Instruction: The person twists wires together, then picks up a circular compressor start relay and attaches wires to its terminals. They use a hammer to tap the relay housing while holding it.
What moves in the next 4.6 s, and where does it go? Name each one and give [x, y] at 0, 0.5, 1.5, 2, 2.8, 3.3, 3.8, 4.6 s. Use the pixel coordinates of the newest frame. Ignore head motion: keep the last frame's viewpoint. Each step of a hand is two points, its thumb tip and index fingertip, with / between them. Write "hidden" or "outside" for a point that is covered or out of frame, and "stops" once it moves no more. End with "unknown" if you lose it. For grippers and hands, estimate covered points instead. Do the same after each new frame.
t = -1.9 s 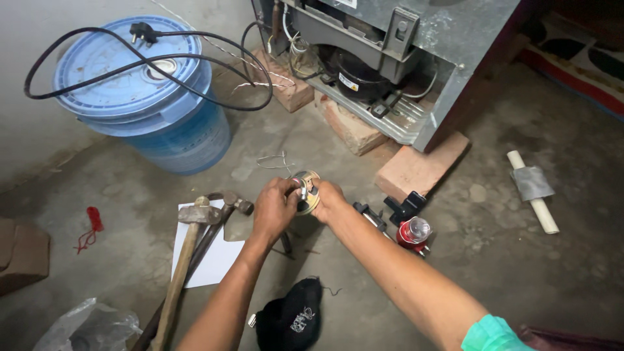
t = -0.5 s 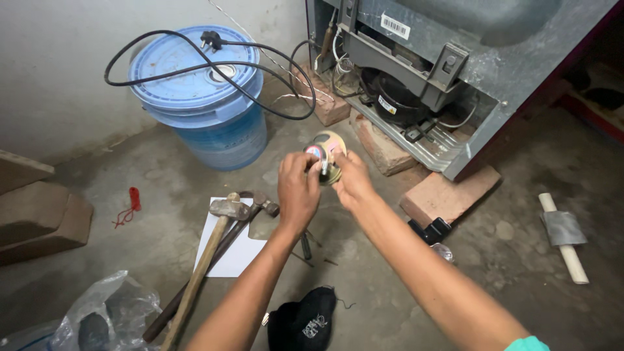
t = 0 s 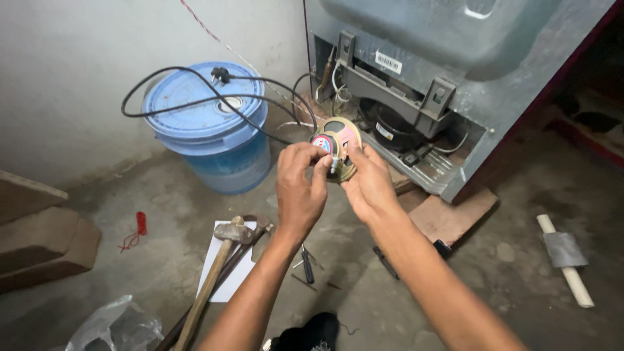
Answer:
round gold-framed speaker with magnet: [335, 149] [344, 130] [340, 112] outside outside outside outside outside
left hand: [328, 159]/[323, 155] [332, 133]/[329, 124] [336, 104]/[322, 101] outside outside outside outside outside
right hand: [357, 141]/[344, 138] [369, 128]/[355, 125] [361, 100]/[342, 93] outside outside outside outside outside

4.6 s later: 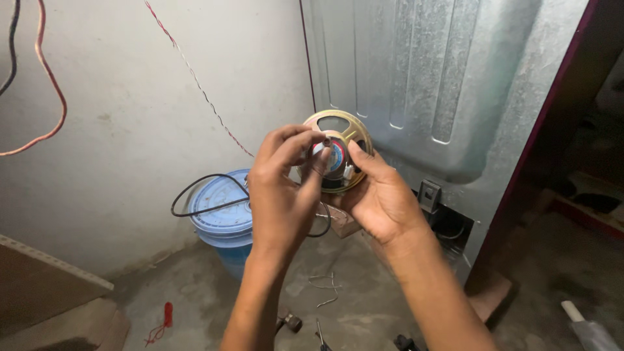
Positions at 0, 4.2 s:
round gold-framed speaker with magnet: [337, 150] [338, 202]
left hand: [324, 150]/[318, 133] outside/[325, 345]
right hand: [357, 144]/[338, 132] [368, 174]/[337, 175]

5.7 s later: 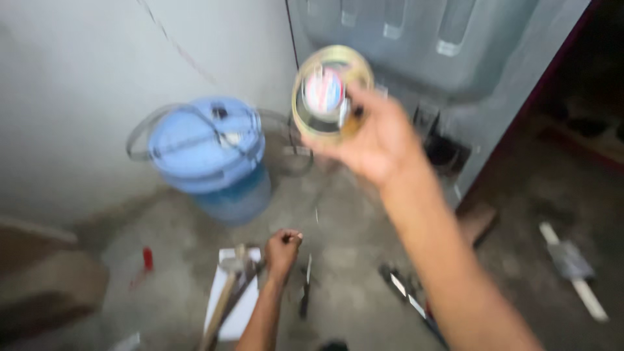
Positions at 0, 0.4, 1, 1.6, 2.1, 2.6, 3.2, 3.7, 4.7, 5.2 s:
round gold-framed speaker with magnet: [331, 94] [336, 92] [325, 84] [334, 100] [334, 120] [359, 83] [352, 67] [338, 69] [333, 68] [330, 71]
rusty nail: hidden [295, 93] [323, 84] [336, 88] [350, 80] [364, 71] [348, 66] [322, 75] [326, 94] [321, 95]
small metal nut: [321, 72] [315, 83] [316, 82] [317, 80] [330, 73] [344, 65] [323, 60] [298, 68] [294, 74] [294, 82]
left hand: [299, 229]/[298, 230] [291, 109]/[286, 100] [312, 96]/[306, 84] [283, 143]/[283, 139] [321, 277]/[322, 269] [324, 234]/[316, 226] [338, 101]/[322, 78] [323, 101]/[305, 75] [320, 107]/[301, 74] [315, 107]/[283, 63]
right hand: [352, 85]/[334, 77] [353, 87]/[341, 72] [342, 83]/[331, 73] [357, 94]/[343, 85] [355, 102]/[344, 94] [380, 73]/[364, 66] [370, 63]/[356, 55] [356, 66]/[335, 61] [345, 68]/[326, 63] [345, 71]/[324, 68]

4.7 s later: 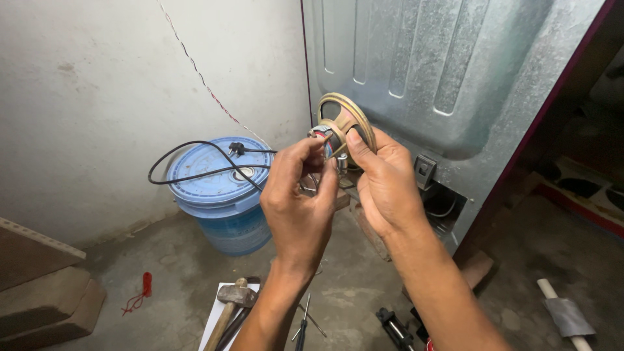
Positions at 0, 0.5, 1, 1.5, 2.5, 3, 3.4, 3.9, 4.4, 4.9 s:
round gold-framed speaker with magnet: [343, 132] [340, 134] [341, 135] [346, 136] [345, 138] [343, 138] [345, 136] [344, 145] [345, 174] [336, 185]
rusty nail: [336, 151] [332, 152] [326, 142] [332, 141] [331, 143] [331, 144] [331, 142] [333, 148] hidden hidden
left hand: [331, 162]/[317, 137] [327, 162]/[304, 128] [322, 162]/[300, 131] [314, 165]/[304, 137] [329, 166]/[334, 148] [324, 161]/[324, 147] [317, 159]/[323, 154] [313, 165]/[317, 154] [318, 175]/[320, 178] [310, 174]/[308, 177]
right hand: [353, 133]/[338, 127] [353, 134]/[336, 130] [356, 135]/[339, 129] [360, 133]/[343, 130] [359, 135]/[343, 133] [358, 136]/[341, 134] [361, 133]/[343, 129] [360, 140]/[345, 132] [366, 146]/[343, 146] [354, 166]/[334, 161]

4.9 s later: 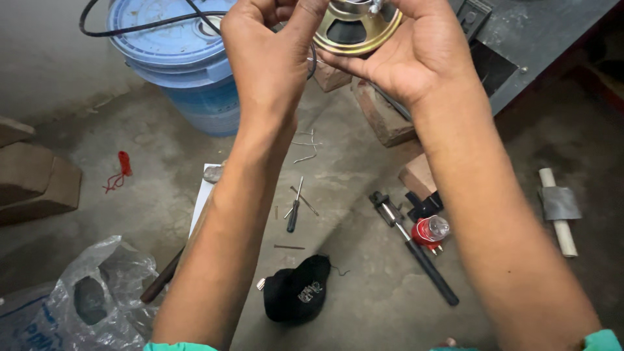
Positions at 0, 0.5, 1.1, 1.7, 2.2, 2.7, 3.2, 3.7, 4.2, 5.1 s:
round gold-framed speaker with magnet: [357, 21] [351, 5] outside outside outside outside outside outside outside outside
left hand: outside outside/[289, 0] outside outside outside outside outside outside outside outside

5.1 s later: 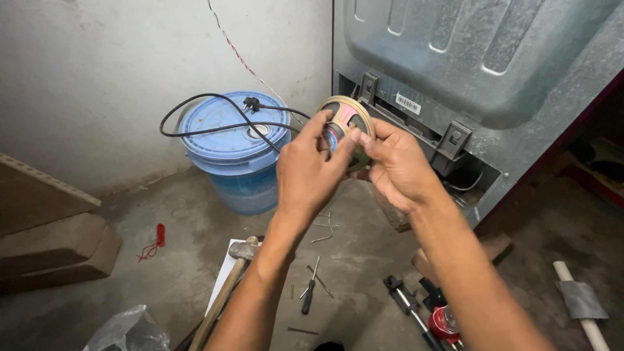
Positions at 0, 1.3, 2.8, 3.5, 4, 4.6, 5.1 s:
short brownish metal pin: hidden hidden [301, 160] [310, 152] [329, 234] [345, 304] [345, 304]
left hand: [348, 129]/[328, 114] [339, 138]/[338, 131] [285, 127]/[291, 117] [291, 135]/[295, 139] [316, 256]/[316, 258] [294, 210]/[297, 221] [334, 145]/[329, 131]
right hand: [361, 134]/[347, 123] [351, 144]/[338, 116] [350, 148]/[339, 126] [355, 146]/[345, 127] [359, 149]/[353, 128] stops

